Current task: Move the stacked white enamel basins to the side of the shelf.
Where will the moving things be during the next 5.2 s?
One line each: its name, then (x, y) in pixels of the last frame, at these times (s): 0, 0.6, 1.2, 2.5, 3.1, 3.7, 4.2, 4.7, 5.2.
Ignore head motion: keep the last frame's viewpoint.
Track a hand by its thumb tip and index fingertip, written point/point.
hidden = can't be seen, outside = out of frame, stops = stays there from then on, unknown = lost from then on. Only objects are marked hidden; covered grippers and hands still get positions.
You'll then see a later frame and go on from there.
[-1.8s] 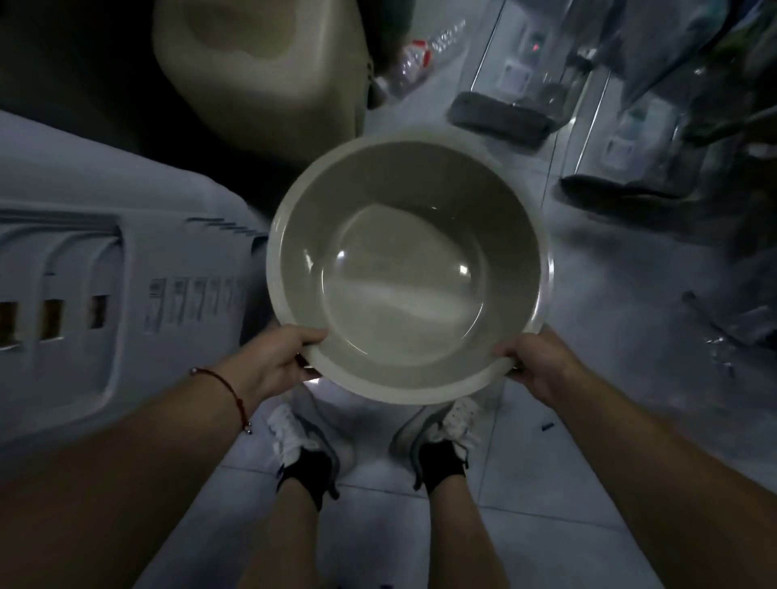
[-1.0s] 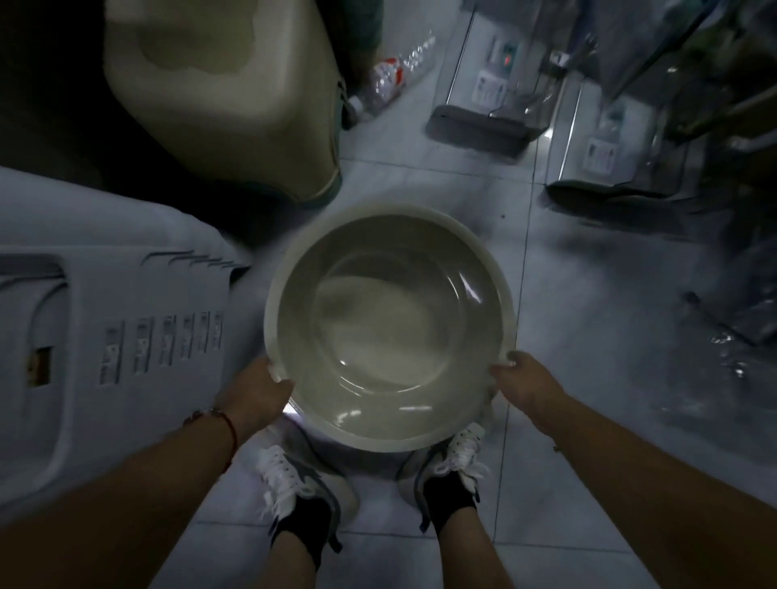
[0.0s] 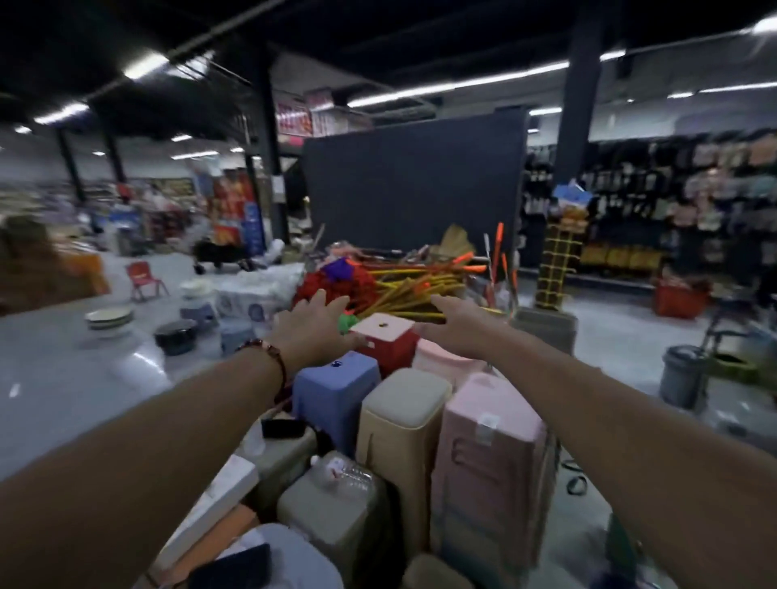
left hand: (368, 336)/(346, 294) (92, 438)/(47, 377) outside outside outside outside outside (38, 261)/(36, 254) (43, 260)/(39, 254)
right hand: (410, 325)/(430, 294) (154, 390)/(178, 338) outside outside outside outside/(1, 272) (10, 265)/(24, 259) (51, 255)/(62, 252) (56, 253)/(63, 250)

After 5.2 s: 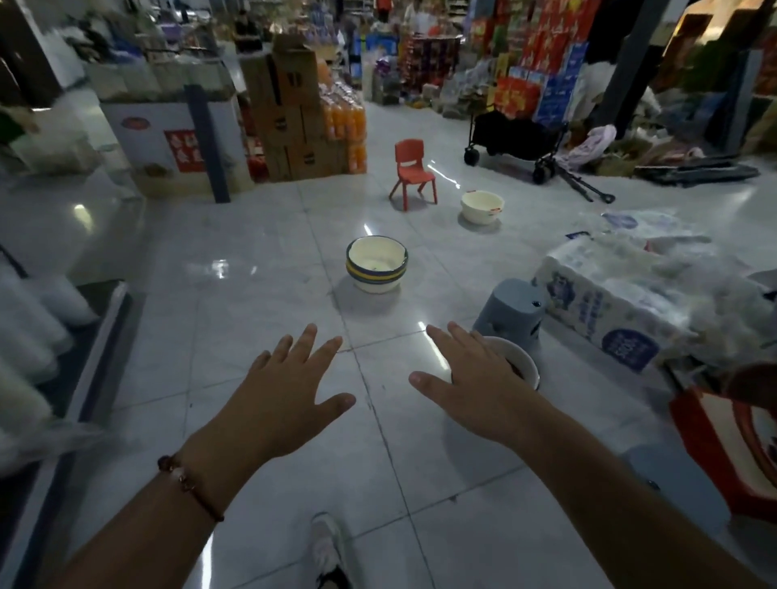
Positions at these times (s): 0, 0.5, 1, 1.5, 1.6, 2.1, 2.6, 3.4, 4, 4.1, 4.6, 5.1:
stack of white basins with blue and yellow rims: (376, 261) (376, 261) (376, 261) (376, 261) (376, 261) (376, 261) (376, 261) (381, 240) (408, 119) (410, 106) (363, 76) (239, 99)
left hand: (354, 390)/(338, 326) (330, 252)/(327, 224) (352, 200)/(349, 183) (348, 185)/(343, 178) (345, 186)/(342, 179) (351, 192)/(352, 188) (356, 229)/(348, 234) (364, 224)/(363, 231) (390, 102)/(393, 120) (394, 88)/(399, 107) (383, 57)/(388, 75) (280, 82)/(292, 110)
right hand: (411, 368)/(425, 319) (361, 240)/(378, 220) (374, 189)/(385, 182) (370, 178)/(380, 174) (370, 179)/(380, 177) (373, 193)/(384, 194) (388, 236)/(402, 243) (402, 240)/(401, 249) (418, 104)/(417, 118) (415, 90)/(417, 103) (330, 61)/(341, 84) (180, 84)/(180, 104)

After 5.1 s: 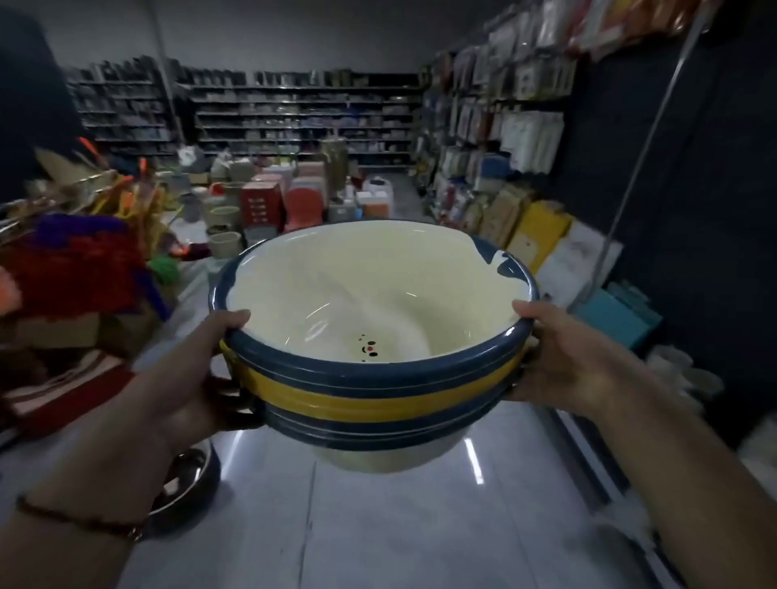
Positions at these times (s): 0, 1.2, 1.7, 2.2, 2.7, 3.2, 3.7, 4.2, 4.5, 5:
stack of white basins with blue and yellow rims: (374, 330) (404, 267) (436, 256) (464, 238) (443, 225) (441, 210) (457, 197) (451, 187) (440, 183) (432, 174)
left hand: (258, 319)/(264, 340) (351, 253)/(346, 270) (393, 239)/(388, 253) (426, 227)/(421, 240) (410, 217)/(405, 228) (414, 200)/(408, 214) (433, 191)/(431, 200) (429, 182)/(424, 194) (419, 180)/(418, 190) (415, 169)/(413, 179)
right hand: (499, 310)/(492, 323) (465, 261)/(470, 276) (486, 255)/(490, 268) (505, 231)/(510, 239) (473, 222)/(476, 227) (469, 202)/(470, 208) (484, 190)/(484, 196) (474, 176)/(474, 184) (461, 172)/(463, 181) (451, 168)/(453, 173)

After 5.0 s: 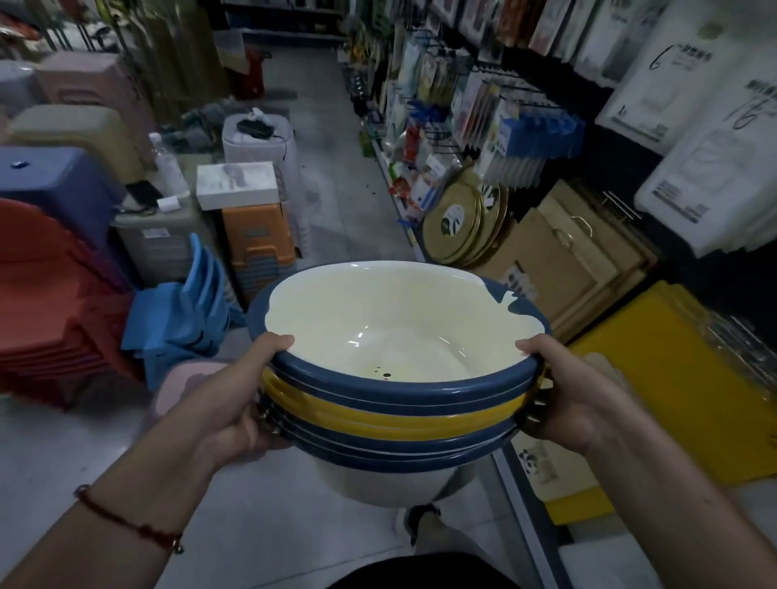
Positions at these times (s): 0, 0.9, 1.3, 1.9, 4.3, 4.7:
stack of white basins with blue and yellow rims: (398, 364) (423, 180) (435, 142) (386, 100) hidden (303, 28)
left hand: (301, 338)/(299, 359) (340, 186)/(331, 214) (361, 143)/(359, 167) (338, 103)/(336, 129) unknown
right hand: (506, 348)/(505, 361) (471, 177)/(468, 192) (480, 141)/(473, 159) (427, 109)/(427, 122) unknown

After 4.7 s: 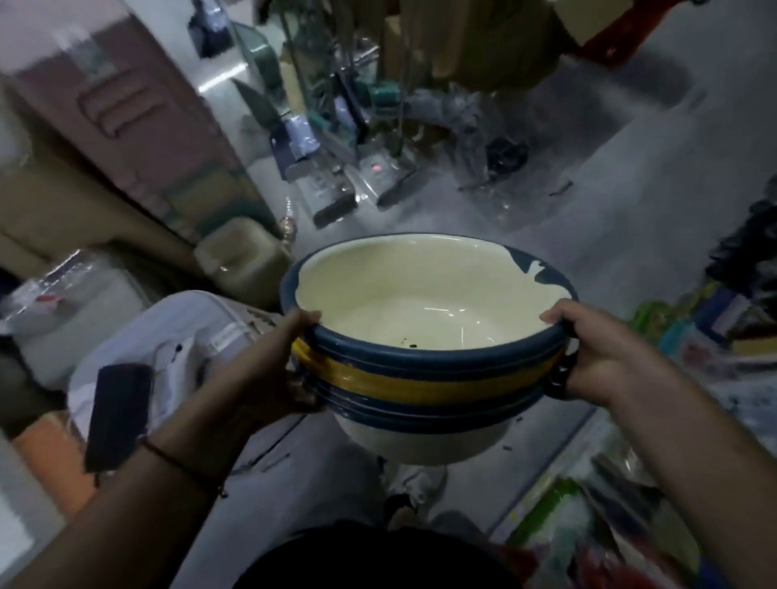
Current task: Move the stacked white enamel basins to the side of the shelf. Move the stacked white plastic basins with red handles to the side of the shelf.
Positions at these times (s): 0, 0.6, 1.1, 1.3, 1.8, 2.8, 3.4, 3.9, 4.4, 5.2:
stack of white basins with blue and yellow rims: (429, 332) (327, 185) (338, 228) (352, 259) (361, 265) (352, 250) hidden hidden hidden hidden
left hand: (330, 317)/(329, 344) (284, 212)/(294, 229) (315, 265)/(312, 278) (335, 296)/(327, 308) (347, 318)/(335, 317) (303, 238)/(275, 230) outside unknown
right hand: (533, 322)/(544, 326) (407, 200)/(412, 192) (398, 236)/(396, 230) (407, 264)/(405, 256) (414, 271)/(410, 255) (350, 201)/(351, 175) outside unknown

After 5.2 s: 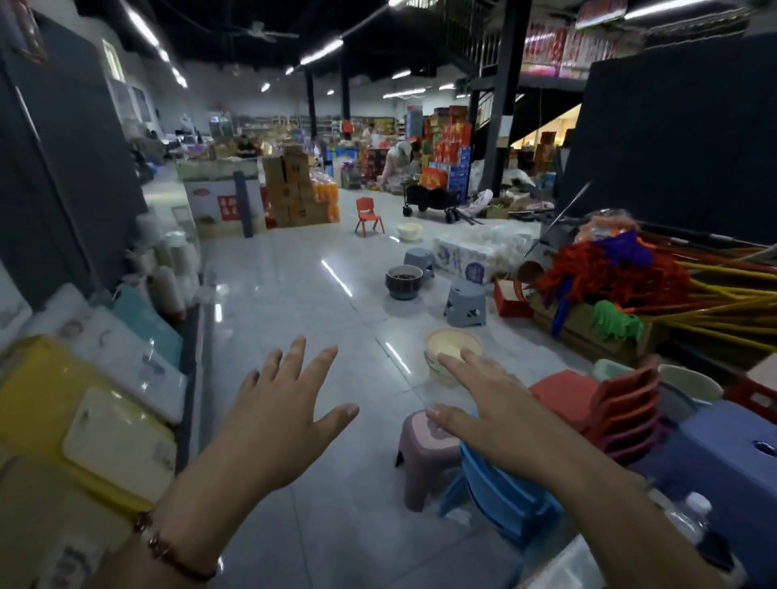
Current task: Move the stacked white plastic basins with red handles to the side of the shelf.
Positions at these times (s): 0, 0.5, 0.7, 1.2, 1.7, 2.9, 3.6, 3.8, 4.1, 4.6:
left hand: (357, 397)/(331, 333) (314, 324)/(291, 289) (305, 288)/(287, 260) (340, 246)/(341, 231) (333, 227)/(328, 218) (341, 194)/(337, 187) (343, 180)/(342, 176) (350, 176)/(351, 173) (362, 177)/(363, 174) (372, 174)/(371, 171)
right hand: (427, 401)/(435, 342) (352, 312)/(358, 282) (333, 276)/(342, 253) (361, 253)/(374, 241) (348, 229)/(352, 219) (349, 192)/(357, 188) (350, 180)/(356, 177) (355, 178)/(364, 178) (366, 180)/(374, 179) (377, 173)/(383, 170)

